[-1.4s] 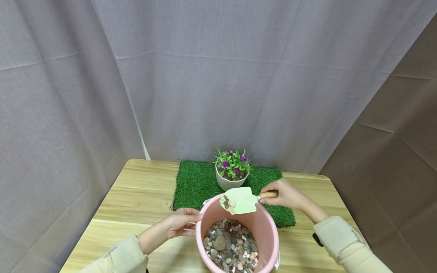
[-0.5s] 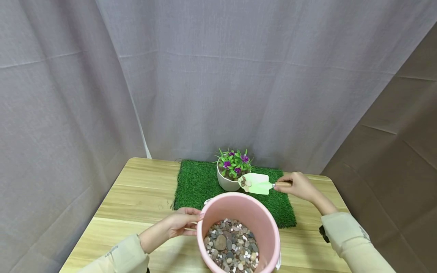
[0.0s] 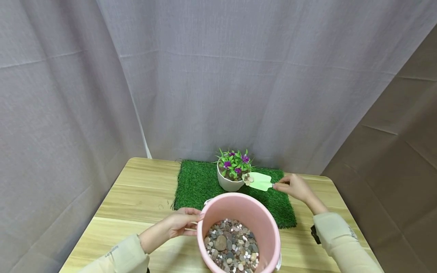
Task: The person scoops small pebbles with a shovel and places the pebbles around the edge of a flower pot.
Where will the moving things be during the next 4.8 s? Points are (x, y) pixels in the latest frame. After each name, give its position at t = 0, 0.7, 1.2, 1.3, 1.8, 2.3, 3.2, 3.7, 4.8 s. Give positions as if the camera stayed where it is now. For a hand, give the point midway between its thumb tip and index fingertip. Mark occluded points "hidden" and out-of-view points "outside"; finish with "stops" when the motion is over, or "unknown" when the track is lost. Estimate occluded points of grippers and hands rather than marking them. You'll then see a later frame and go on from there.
light green shovel with wooden handle: (266, 183) (263, 178) (260, 175) (260, 174) (262, 174) (258, 184) (243, 241) (239, 246) (233, 247)
right hand: (281, 186) (276, 182) (278, 177) (277, 176) (280, 176) (275, 188) (264, 231) (260, 235) (252, 237)

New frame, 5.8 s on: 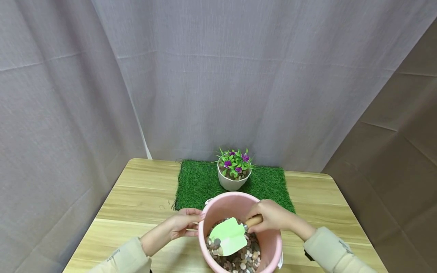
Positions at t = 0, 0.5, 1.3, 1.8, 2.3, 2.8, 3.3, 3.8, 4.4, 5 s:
light green shovel with wooden handle: (237, 233) (242, 219) (257, 191) (266, 182) (269, 182) (267, 179) (261, 172) (262, 168) (266, 180) (255, 190)
scoop of small pebbles: (216, 246) (219, 228) (235, 194) (245, 182) (250, 179) (247, 175) hidden hidden hidden hidden
right hand: (255, 226) (260, 214) (277, 191) (284, 183) (286, 183) (281, 183) (274, 176) (275, 172) (282, 183) (273, 190)

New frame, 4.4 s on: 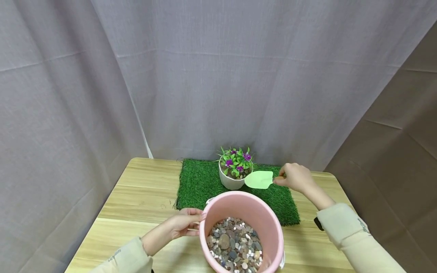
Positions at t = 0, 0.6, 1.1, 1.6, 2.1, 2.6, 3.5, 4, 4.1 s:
light green shovel with wooden handle: (268, 180) (257, 190) (251, 221) (253, 231) (249, 231) (243, 242) (242, 242) (243, 234) (247, 238)
right hand: (284, 182) (275, 190) (271, 213) (272, 219) (269, 222) (264, 231) (262, 233) (263, 226) (266, 229)

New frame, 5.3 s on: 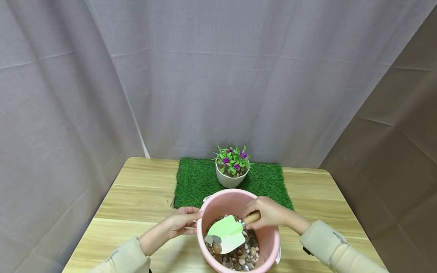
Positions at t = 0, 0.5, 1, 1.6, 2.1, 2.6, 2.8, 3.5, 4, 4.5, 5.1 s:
light green shovel with wooden handle: (234, 231) (242, 217) (252, 196) (266, 183) (260, 178) (256, 168) (254, 164) (266, 156) (268, 166) (254, 196) (253, 232)
scoop of small pebbles: (214, 244) (221, 225) (232, 200) (246, 180) (243, 173) hidden hidden hidden hidden hidden hidden
right hand: (252, 223) (260, 211) (271, 194) (281, 185) (275, 182) (271, 172) (270, 165) (281, 161) (290, 169) (278, 195) (268, 221)

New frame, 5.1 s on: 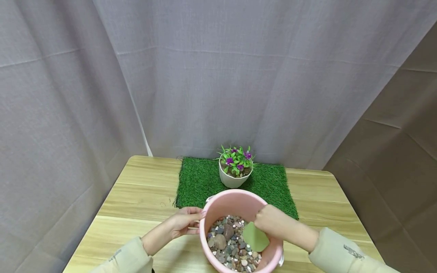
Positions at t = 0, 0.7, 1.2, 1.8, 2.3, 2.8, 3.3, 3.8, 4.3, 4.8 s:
light green shovel with wooden handle: (257, 234) (244, 244) (240, 236) (243, 226) (248, 218) (252, 211) (261, 198) (274, 178) (281, 166) (282, 164)
scoop of small pebbles: hidden (229, 256) (221, 248) (223, 237) (228, 226) (232, 218) (241, 201) (255, 178) (263, 162) (265, 159)
right hand: (273, 223) (261, 236) (257, 226) (262, 219) (266, 212) (270, 206) (280, 195) (292, 178) (298, 168) (297, 166)

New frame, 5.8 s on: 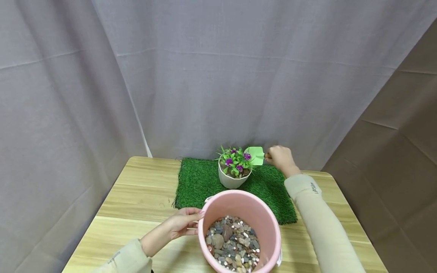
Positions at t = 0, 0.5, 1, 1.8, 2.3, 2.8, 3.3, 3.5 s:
light green shovel with wooden handle: (259, 156) (266, 153) (283, 159) (257, 209) (251, 249) (246, 248) (238, 240) (238, 237)
scoop of small pebbles: hidden hidden hidden hidden hidden (233, 262) (223, 253) (221, 250)
right hand: (276, 159) (282, 157) (302, 162) (278, 204) (270, 234) (263, 235) (255, 231) (255, 226)

